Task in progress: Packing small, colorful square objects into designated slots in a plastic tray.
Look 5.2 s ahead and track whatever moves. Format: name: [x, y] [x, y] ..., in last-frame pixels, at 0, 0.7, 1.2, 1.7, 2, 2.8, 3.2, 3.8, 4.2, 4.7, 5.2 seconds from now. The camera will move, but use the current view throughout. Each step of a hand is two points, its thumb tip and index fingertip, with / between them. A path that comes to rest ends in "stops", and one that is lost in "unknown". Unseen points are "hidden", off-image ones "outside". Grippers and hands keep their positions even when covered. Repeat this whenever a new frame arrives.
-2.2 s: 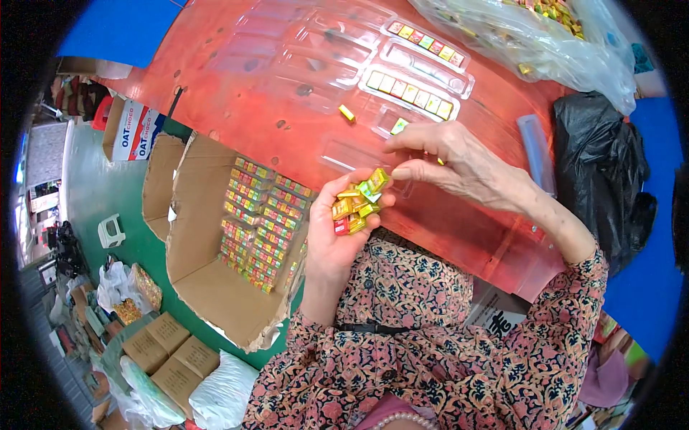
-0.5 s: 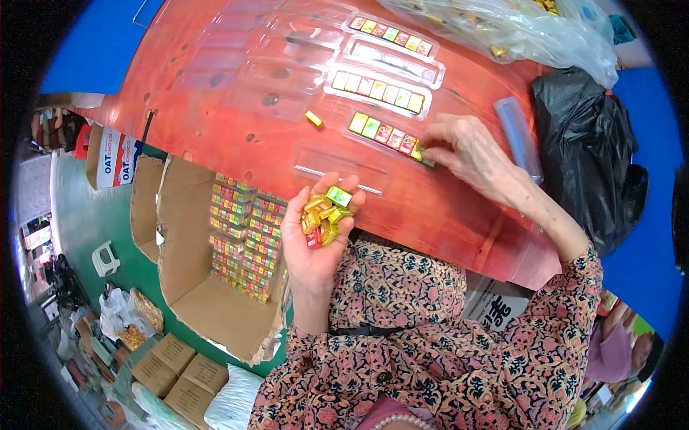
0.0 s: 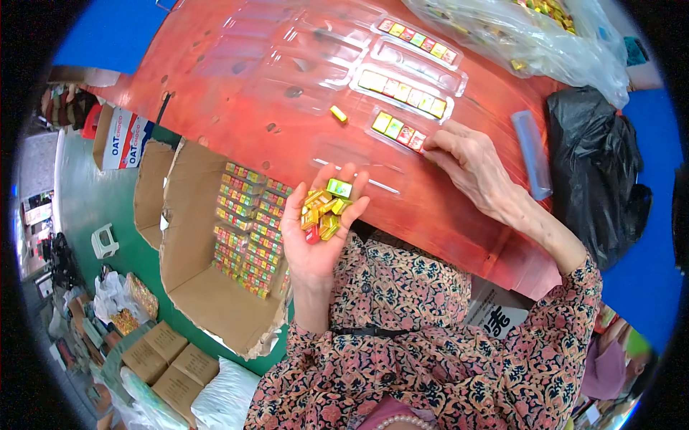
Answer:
handful of gold-wrapped candies: [324, 211] [299, 226] [303, 224] [308, 212] [305, 212] [320, 200] [321, 195] [320, 183] [331, 191] [334, 187] [326, 192]
yellow square candy: [338, 114] [338, 114] [353, 104] [341, 160] [347, 156] [347, 156] [347, 156] [353, 144] [358, 145] stops
yellow square candy: hidden hidden hidden hidden hidden hidden hidden hidden hidden [428, 55] [395, 65]
red square candy: [311, 234] [285, 249] [291, 247] [296, 234] [293, 232] [310, 221] [311, 215] [309, 204] [321, 205] [319, 207] [310, 212]
green square candy: [339, 188] [312, 203] [315, 202] [322, 191] [318, 190] [332, 179] [335, 174] [333, 162] [340, 163] [348, 165] [340, 171]
clear plastic tray of candies: [409, 137] [409, 137] [409, 137] [409, 137] [409, 131] [389, 118] stops
clear plastic tray: [358, 172] [358, 172] [358, 172] [358, 172] [358, 172] [358, 172] [376, 161] [366, 151] stops
left hand: [299, 188]/[329, 165] [280, 203]/[307, 181] [283, 201]/[310, 183] [289, 188]/[319, 170] [284, 189]/[313, 168] [301, 178]/[329, 161] [303, 170]/[330, 154] [300, 160]/[327, 144] [310, 161]/[333, 146] [313, 160]/[347, 144] [304, 166]/[339, 147]
right hand: [436, 153]/[436, 146] [339, 134]/[333, 117] [352, 111]/[348, 99] [357, 159]/[354, 151] [389, 144]/[389, 138] [409, 145]/[399, 130] [386, 195]/[387, 174] [377, 153]/[366, 140] [344, 174]/[335, 158] [438, 55]/[432, 43] [409, 61]/[402, 56]

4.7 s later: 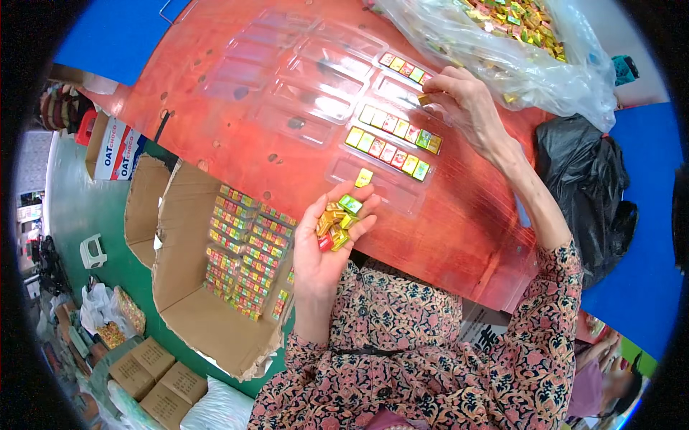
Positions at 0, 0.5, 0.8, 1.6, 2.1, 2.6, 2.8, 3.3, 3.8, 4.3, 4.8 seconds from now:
handful of gold-wrapped candies: [337, 224] [329, 228] [326, 229] [328, 231] [328, 231] [328, 231] [324, 234] stops
yellow square candy: [425, 100] [400, 104] [401, 101] [404, 94] stops
red square candy: [325, 243] [322, 247] [323, 247] [420, 108] [416, 99] stops
green square candy: [350, 203] [347, 207] [349, 203] [345, 207] [345, 208] [344, 209] [343, 211] [377, 162] [412, 114] [422, 107] [422, 105]
left hand: [318, 198]/[348, 184] [309, 203]/[341, 186] [302, 205]/[334, 187] [303, 207]/[338, 188] unknown
right hand: [433, 98]/[428, 87] [405, 102]/[399, 96] [368, 145]/[361, 127] [421, 115]/[422, 106] [417, 110]/[416, 105] [417, 110]/[410, 99] [414, 116]/[403, 106] [351, 222]/[333, 209] [412, 112]/[413, 111] [423, 99]/[428, 95] [395, 132]/[396, 126]

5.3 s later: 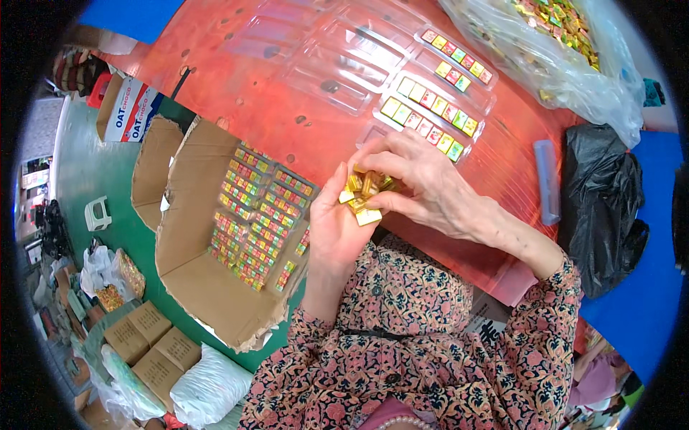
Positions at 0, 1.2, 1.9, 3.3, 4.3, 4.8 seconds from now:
handful of gold-wrapped candies: [365, 195] [418, 132] [396, 125] [402, 138] [406, 141] [399, 142]
yellow square candy: hidden hidden hidden [511, 63] [480, 39] [451, 37]
left hand: [333, 163]/[366, 147] [400, 95]/[423, 101] [380, 91]/[403, 93] [387, 107]/[408, 109] [384, 108]/[420, 107] [377, 110]/[412, 106]
right hand: [376, 203]/[369, 171] outside outside [515, 71]/[505, 56] [482, 41]/[480, 36] [453, 32]/[454, 32]

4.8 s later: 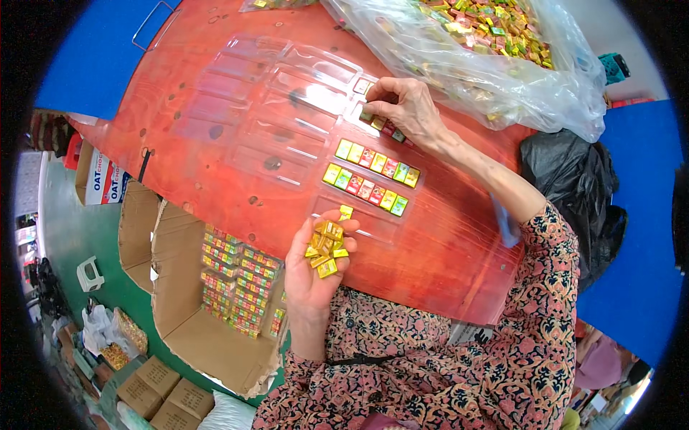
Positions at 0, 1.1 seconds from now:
right hand: [370, 107]/[372, 104] [473, 3]/outside

